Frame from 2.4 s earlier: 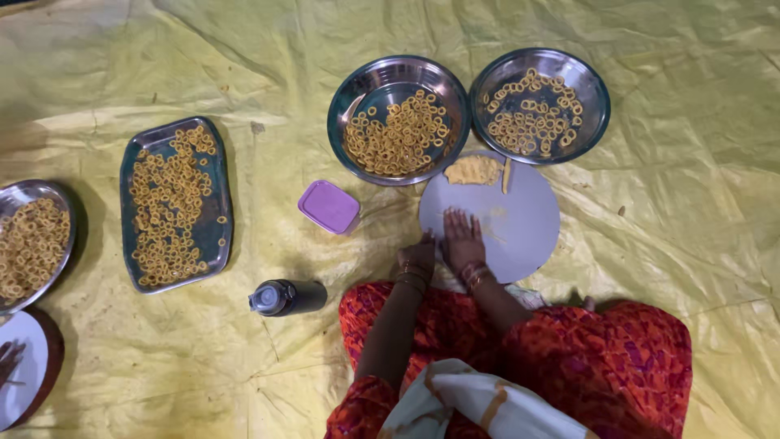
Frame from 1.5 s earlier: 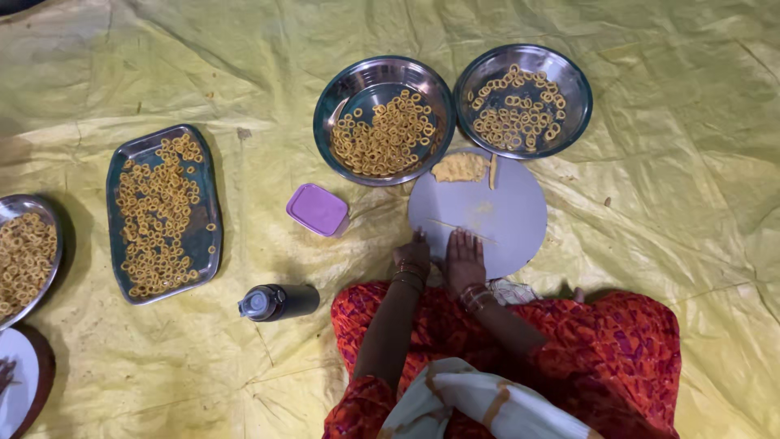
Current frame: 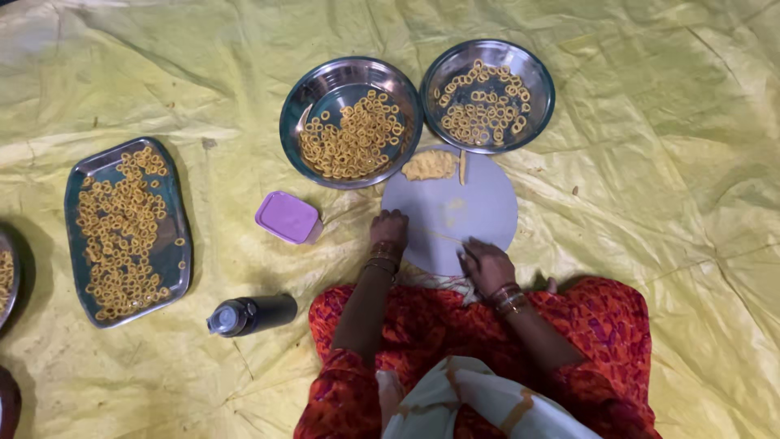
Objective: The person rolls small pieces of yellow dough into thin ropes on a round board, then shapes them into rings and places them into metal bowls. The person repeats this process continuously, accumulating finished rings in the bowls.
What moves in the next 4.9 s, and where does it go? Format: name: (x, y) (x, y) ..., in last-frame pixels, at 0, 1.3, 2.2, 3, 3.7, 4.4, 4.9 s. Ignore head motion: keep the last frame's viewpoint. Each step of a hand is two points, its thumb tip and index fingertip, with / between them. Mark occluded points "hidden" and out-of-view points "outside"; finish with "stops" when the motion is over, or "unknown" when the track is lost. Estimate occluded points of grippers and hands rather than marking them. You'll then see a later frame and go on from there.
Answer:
thin yellow dough rope: (435, 235) (439, 255) (447, 258) (430, 262) (433, 266) (437, 253) (437, 248)
left hand: (401, 224)/(403, 224) (430, 249)/(427, 235) (438, 263)/(434, 243) (421, 257)/(419, 235) (412, 259)/(413, 250) (423, 247)/(422, 245) (425, 249)/(422, 226)
right hand: (464, 257)/(464, 241) (442, 264)/(437, 254) (466, 245)/(461, 240) (442, 255)/(436, 257) (448, 226)/(451, 218) (440, 242)/(435, 242) (443, 236)/(436, 234)

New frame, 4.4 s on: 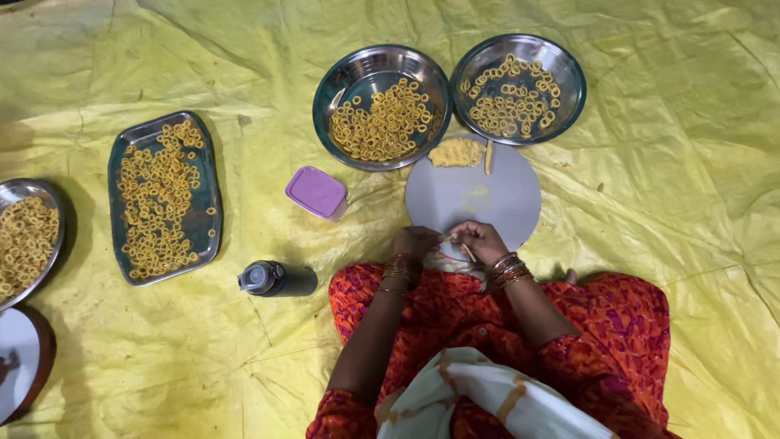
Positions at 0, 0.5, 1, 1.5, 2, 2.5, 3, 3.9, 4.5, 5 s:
thin yellow dough rope: (453, 245) (454, 240) (446, 239) (441, 243) (440, 248) (443, 252) (449, 243) (461, 226) (459, 228) (449, 233)
left hand: (441, 238)/(439, 237) (442, 240)/(440, 219) (438, 231)/(431, 220) (440, 237)/(435, 226) (440, 250)/(438, 234) (436, 253)/(432, 227) (432, 243)/(425, 219) (461, 234)/(459, 225) (443, 232)/(452, 226) (446, 231)/(443, 227)
right hand: (457, 234)/(453, 235) (460, 227)/(454, 225) (452, 244)/(449, 234) (446, 250)/(444, 243) (451, 253)/(450, 249) (454, 249)/(446, 245) (472, 200)/(470, 201) (466, 220)/(463, 217) (469, 226)/(465, 222) (461, 238)/(457, 231)

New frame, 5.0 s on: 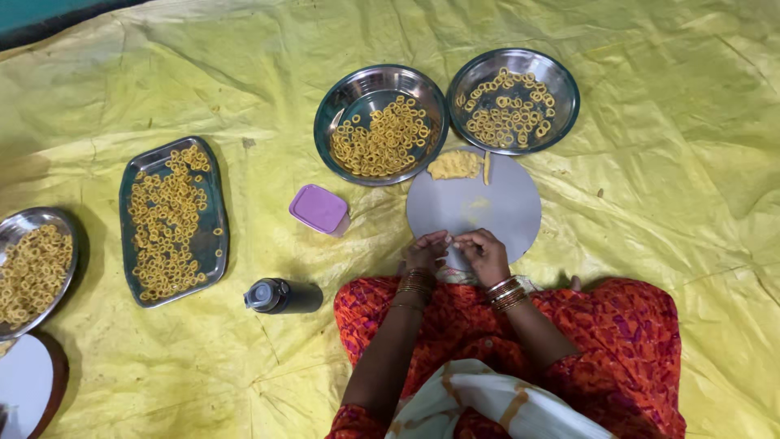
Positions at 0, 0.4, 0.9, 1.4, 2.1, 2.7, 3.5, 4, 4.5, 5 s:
yellow dough strip: (487, 168) (487, 168) (487, 168) (487, 168) (483, 181) (472, 210) (471, 216) stops
left hand: (448, 240)/(445, 236) (435, 236)/(445, 234) (445, 244)/(443, 231) (440, 250)/(432, 224) (434, 248)/(431, 241) (435, 246)/(433, 244) stops
right hand: (463, 246)/(458, 239) (464, 245)/(457, 238) (463, 243)/(457, 238) (499, 177)/(492, 179) (490, 202)/(487, 187) (451, 240)/(477, 209) (451, 234)/(464, 210) (451, 242)/(466, 218) (449, 249)/(469, 218) (448, 250)/(472, 215)

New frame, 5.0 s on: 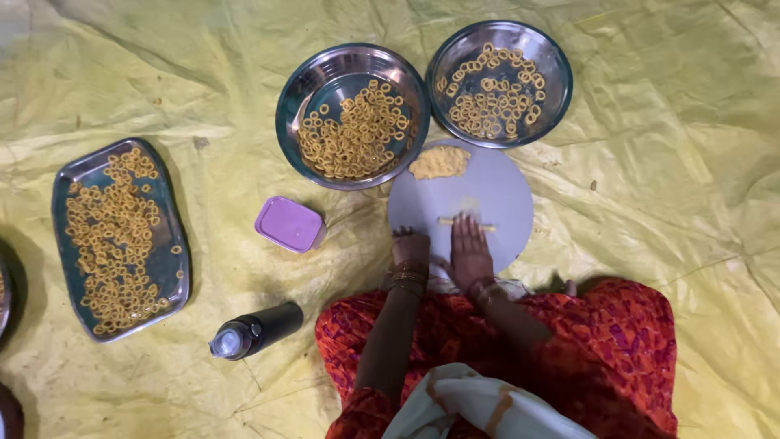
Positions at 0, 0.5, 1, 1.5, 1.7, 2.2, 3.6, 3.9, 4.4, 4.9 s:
yellow dough strip: (467, 224) (470, 211) (471, 210) (472, 211) (473, 198) (473, 222) (470, 207) (464, 227) stops
right hand: (435, 254)/(459, 216) (443, 225)/(472, 189) (445, 221)/(471, 187) (448, 237)/(477, 201) (448, 207)/(481, 173) (457, 239)/(486, 207) (436, 219)/(464, 187) (441, 251)/(451, 223) (431, 251)/(431, 223) (427, 245)/(428, 217)

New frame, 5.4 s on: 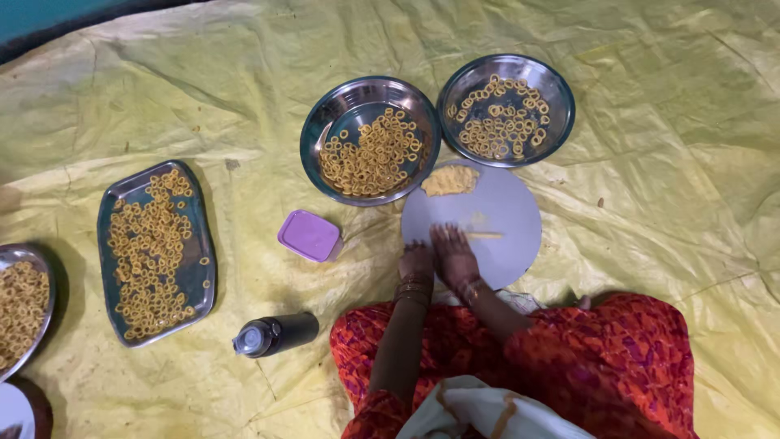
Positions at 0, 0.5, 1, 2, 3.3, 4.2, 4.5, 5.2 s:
right hand: (437, 255)/(435, 226) (436, 236)/(447, 208) (437, 236)/(445, 208) (439, 263)/(457, 231) (447, 236)/(470, 204) (459, 269)/(483, 234) (461, 226)/(484, 193) (464, 232)/(490, 198)

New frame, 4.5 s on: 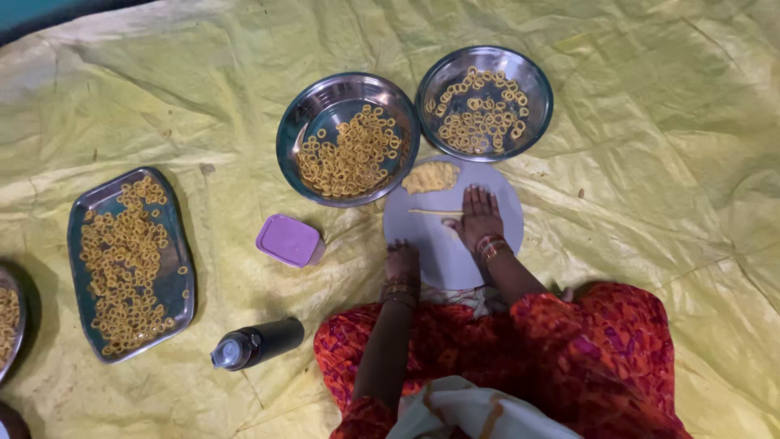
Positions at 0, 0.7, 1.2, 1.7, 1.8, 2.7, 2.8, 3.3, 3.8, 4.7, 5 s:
yellow dough strip: (455, 213) (457, 214) (459, 211) (464, 221) (463, 213) (465, 216) (467, 228) (468, 217) (467, 212) (465, 233) (465, 220)
right hand: (447, 221)/(469, 187) (449, 227)/(475, 192) (456, 219)/(483, 187) (467, 238)/(492, 202) (465, 221)/(494, 189) (435, 238)/(456, 202) (439, 259)/(459, 222) (439, 238)/(458, 204) (430, 227)/(449, 196) (434, 265)/(448, 233) (423, 229)/(432, 200)

